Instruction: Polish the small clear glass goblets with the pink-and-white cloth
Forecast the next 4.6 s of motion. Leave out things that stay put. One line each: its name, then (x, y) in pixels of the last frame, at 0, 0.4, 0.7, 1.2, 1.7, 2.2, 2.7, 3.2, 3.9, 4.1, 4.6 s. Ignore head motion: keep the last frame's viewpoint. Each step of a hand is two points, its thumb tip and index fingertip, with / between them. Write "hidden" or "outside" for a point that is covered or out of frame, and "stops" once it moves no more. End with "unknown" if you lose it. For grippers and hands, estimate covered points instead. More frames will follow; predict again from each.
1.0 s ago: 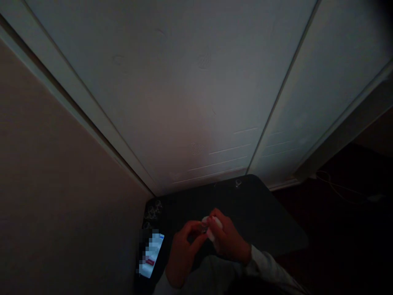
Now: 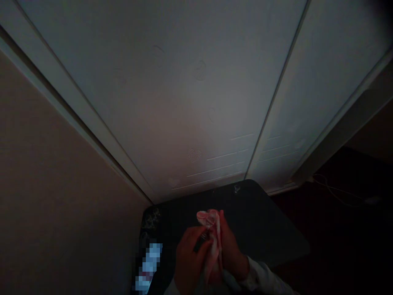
small clear glass goblet: (206, 235) (205, 234) (197, 232) (197, 235) (197, 234) (193, 233) (196, 239) (197, 249) (193, 243) (198, 247) (198, 246)
pink-and-white striped cloth: (212, 234) (212, 233) (209, 240) (206, 240) (207, 250) (214, 252) (208, 249) (205, 249) (199, 242) (203, 246) (206, 249)
left hand: (208, 240)/(209, 232) (208, 241)/(213, 231) (194, 233)/(199, 235) (202, 241)/(200, 229) (193, 229)/(193, 226) (191, 230)/(191, 228) (199, 242)/(194, 241) (201, 256)/(200, 246) (200, 239)/(196, 247) (201, 245)/(199, 250) (202, 246)/(200, 248)

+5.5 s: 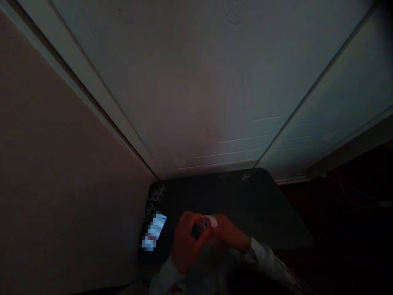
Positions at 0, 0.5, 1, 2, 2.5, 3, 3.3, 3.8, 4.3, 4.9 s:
small clear glass goblet: (203, 224) (196, 215) (206, 224) (211, 224) (204, 219) (202, 219) (207, 221) (208, 222) (202, 218) (200, 216)
pink-and-white striped cloth: (212, 222) (212, 226) (215, 224) (214, 222) (216, 229) (212, 227) (214, 226) (215, 230) (215, 230) (211, 222)
left hand: (206, 226)/(204, 222) (187, 212)/(186, 208) (206, 229)/(206, 218) (212, 229)/(218, 221) (202, 223)/(202, 214) (202, 221)/(203, 214) (205, 223)/(206, 216) (210, 223)/(206, 221) (199, 218)/(195, 218) (201, 219)/(198, 216)
right hand: (203, 231)/(204, 232) (208, 220)/(204, 220) (219, 208)/(207, 206) (211, 205)/(205, 214) (217, 200)/(211, 213) (214, 204)/(206, 210) (212, 205)/(205, 210) (215, 208)/(213, 219) (215, 205)/(208, 209) (216, 207)/(207, 201)

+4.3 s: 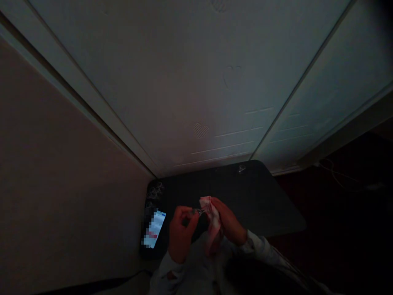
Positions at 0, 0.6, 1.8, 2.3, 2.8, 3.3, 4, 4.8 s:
small clear glass goblet: (199, 211) (197, 210) (198, 214) (201, 214) (197, 209) (202, 206) (195, 193) (172, 169)
pink-and-white striped cloth: (212, 222) (208, 215) (211, 227) (210, 215) (202, 215) (206, 209) (204, 195) (200, 162)
left hand: (196, 212)/(192, 212) (198, 212)/(195, 210) (192, 207)/(196, 211) (200, 214)/(197, 206) (199, 209)/(195, 208) (202, 210)/(204, 200) (195, 195)/(192, 192) (173, 173)/(166, 166)
right hand: (211, 198)/(204, 202) (212, 200)/(203, 195) (208, 207)/(204, 216) (213, 197)/(203, 200) (204, 208)/(195, 197) (210, 205)/(202, 193) (204, 196)/(201, 177) (233, 131)/(205, 109)

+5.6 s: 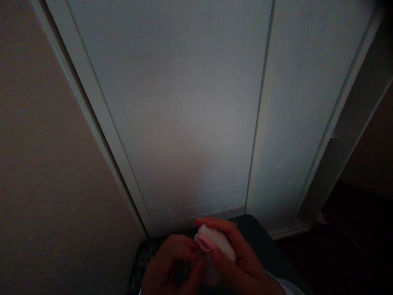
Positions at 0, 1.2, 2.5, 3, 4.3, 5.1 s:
small clear glass goblet: (200, 253) (194, 238) (193, 244) (193, 250) (190, 244) (195, 243)
pink-and-white striped cloth: (214, 245) (204, 235) (193, 226) (191, 226) (197, 240) (204, 240)
left hand: (195, 259)/(198, 263) (191, 244)/(193, 250) (192, 260)/(184, 242) (194, 274)/(182, 255) (190, 254)/(182, 240) (196, 250)/(188, 241)
right hand: (210, 255)/(202, 226) (210, 252)/(213, 249) (204, 238)/(207, 240) (208, 252)/(204, 244) (200, 239)/(199, 215) (202, 235)/(202, 215)

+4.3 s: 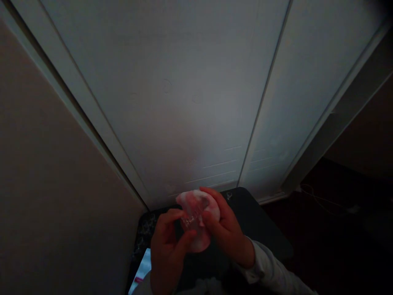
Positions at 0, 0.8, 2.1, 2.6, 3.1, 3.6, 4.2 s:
small clear glass goblet: (192, 219) (196, 217) (205, 224) (207, 226) (208, 229) (205, 222) (201, 221)
pink-and-white striped cloth: (199, 216) (206, 214) (211, 207) (210, 210) (209, 216) (210, 221) (204, 205)
left hand: (192, 228)/(183, 216) (198, 223)/(190, 215) (212, 235)/(206, 222) (214, 239)/(208, 226) (212, 239)/(207, 227) (206, 231)/(202, 222) (203, 228)/(200, 217)
right hand: (203, 214)/(201, 191) (205, 210)/(203, 191) (206, 218)/(207, 193) (209, 210)/(209, 205) (218, 204)/(213, 209) (224, 196)/(214, 202) (207, 217)/(204, 190)

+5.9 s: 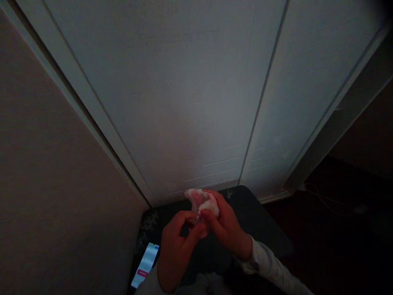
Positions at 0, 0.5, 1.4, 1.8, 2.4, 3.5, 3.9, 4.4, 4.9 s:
small clear glass goblet: (198, 218) (199, 211) (201, 211) (200, 210) (200, 210) (199, 207) (197, 205) (197, 205) (199, 211)
pink-and-white striped cloth: (203, 206) (208, 220) (208, 212) (207, 207) (209, 221) (209, 222) (207, 216) (212, 204) (204, 206)
left hand: (200, 222)/(200, 224) (194, 214)/(198, 232) (200, 222)/(196, 212) (200, 217)/(199, 211) (197, 220)/(197, 215) (191, 218)/(194, 216) (192, 213)/(195, 215) (196, 214)/(193, 212) (199, 217)/(196, 214)
right hand: (202, 211)/(200, 194) (216, 198)/(211, 206) (209, 201)/(208, 204) (207, 203)/(202, 197) (212, 199)/(210, 209) (207, 200)/(208, 206) (202, 204)/(210, 196) (226, 192)/(220, 198) (205, 210)/(208, 196)

